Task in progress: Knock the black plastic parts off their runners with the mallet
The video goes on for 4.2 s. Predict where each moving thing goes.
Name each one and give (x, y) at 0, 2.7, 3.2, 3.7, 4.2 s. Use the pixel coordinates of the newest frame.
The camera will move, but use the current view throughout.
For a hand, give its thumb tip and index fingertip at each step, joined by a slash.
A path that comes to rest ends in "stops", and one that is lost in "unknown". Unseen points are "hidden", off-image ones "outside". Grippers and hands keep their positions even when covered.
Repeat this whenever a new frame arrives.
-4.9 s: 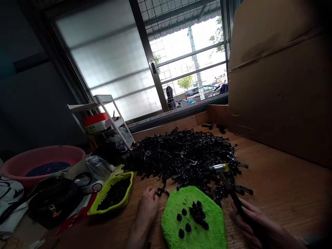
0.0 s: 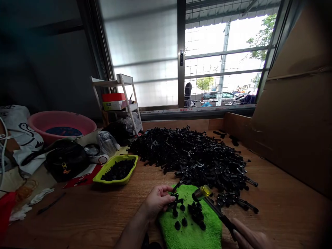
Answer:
black plastic runner with parts: (175, 198) (167, 231) (167, 233) (163, 202) (176, 199)
left hand: (178, 197)/(175, 192) (170, 221)/(174, 221) (170, 220)/(175, 228) (163, 204)/(165, 195) (181, 197)/(178, 195)

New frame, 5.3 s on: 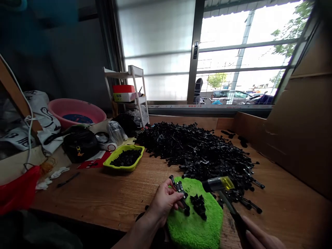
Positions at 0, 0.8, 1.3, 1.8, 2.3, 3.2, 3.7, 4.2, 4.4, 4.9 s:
mallet with yellow tip and black handle: hidden hidden hidden (259, 203) (266, 206) (266, 207) (266, 207) (270, 207) (273, 207) (273, 206)
black plastic runner with parts: (179, 192) (145, 202) hidden hidden hidden hidden hidden hidden hidden hidden
small black plastic cap: hidden hidden hidden hidden hidden (185, 192) (194, 197) (189, 193) hidden hidden
left hand: (186, 193)/(180, 188) (144, 209)/(143, 195) unknown

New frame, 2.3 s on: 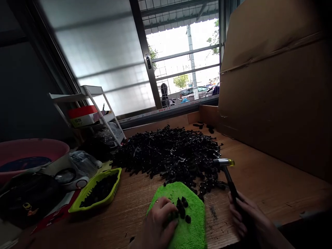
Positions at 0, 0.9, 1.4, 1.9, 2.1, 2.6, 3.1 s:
mallet with yellow tip and black handle: (232, 185) (232, 186) (232, 186) (234, 185) (236, 184) (236, 183) (243, 185)
black plastic runner with parts: hidden hidden hidden hidden hidden (214, 184) (224, 186)
small black plastic cap: hidden (168, 203) (175, 204) (169, 203) hidden hidden hidden
left hand: (174, 222)/(179, 217) (163, 200)/(165, 203) (173, 206)/(177, 208) (162, 210)/(166, 206) (182, 191)/(195, 184) (207, 183)/(210, 184) (214, 184)/(217, 184)
right hand: (237, 197)/(234, 202) (236, 196)/(233, 201) (236, 197)/(232, 201) (240, 197)/(235, 200) (240, 195)/(236, 199) (241, 194)/(236, 198) (244, 193)/(238, 196)

